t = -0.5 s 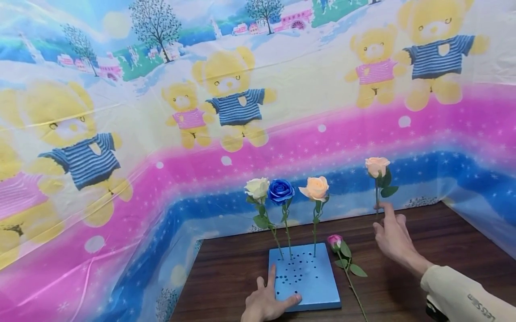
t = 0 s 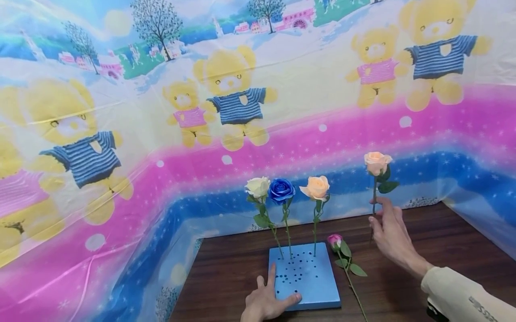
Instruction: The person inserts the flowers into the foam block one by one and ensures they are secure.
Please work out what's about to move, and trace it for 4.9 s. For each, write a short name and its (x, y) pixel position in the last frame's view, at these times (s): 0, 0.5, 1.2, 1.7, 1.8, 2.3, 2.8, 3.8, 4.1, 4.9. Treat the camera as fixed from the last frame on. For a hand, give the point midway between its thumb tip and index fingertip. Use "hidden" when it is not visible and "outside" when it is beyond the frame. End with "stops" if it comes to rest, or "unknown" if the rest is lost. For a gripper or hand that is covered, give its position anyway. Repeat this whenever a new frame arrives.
small peach rose: (374, 197) (363, 199) (333, 204) (317, 208) (313, 209) (295, 217) (285, 223) (275, 232) stops
right hand: (360, 206) (349, 209) (321, 216) (304, 220) (301, 221) (286, 227) (277, 232) (267, 241) (268, 243) (269, 246)

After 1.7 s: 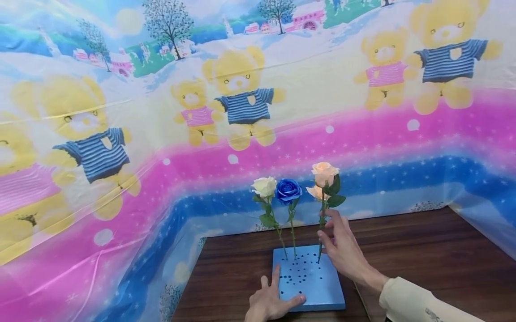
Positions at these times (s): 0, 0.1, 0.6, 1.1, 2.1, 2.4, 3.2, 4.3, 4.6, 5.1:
small peach rose: (323, 209) (320, 210) (302, 218) (291, 224) (281, 232) (281, 235) (281, 236) (297, 238) stops
right hand: (310, 221) (307, 222) (292, 228) (283, 232) (273, 241) (273, 243) (274, 246) (280, 245) (283, 244) (294, 243)

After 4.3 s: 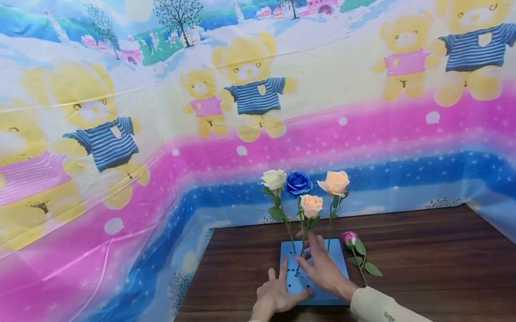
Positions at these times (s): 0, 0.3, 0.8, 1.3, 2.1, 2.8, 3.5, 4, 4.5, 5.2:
pink rose: (358, 264) (358, 264) (358, 264) (358, 264) (358, 264) (364, 265) (369, 263) (373, 261) (373, 249) (379, 222)
right hand: (289, 239) (292, 238) (303, 237) (319, 234) (352, 243) (354, 270) unknown

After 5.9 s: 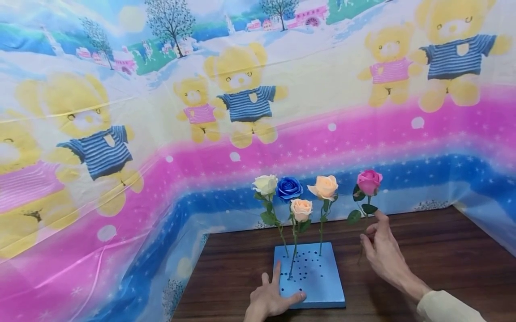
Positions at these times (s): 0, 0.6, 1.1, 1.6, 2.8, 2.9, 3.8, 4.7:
pink rose: (367, 219) (342, 223) (325, 227) (322, 232) (327, 232) (327, 231) (341, 229) (343, 228)
right hand: (356, 219) (333, 226) (318, 230) (314, 235) (317, 237) (317, 237) (327, 238) (346, 242)

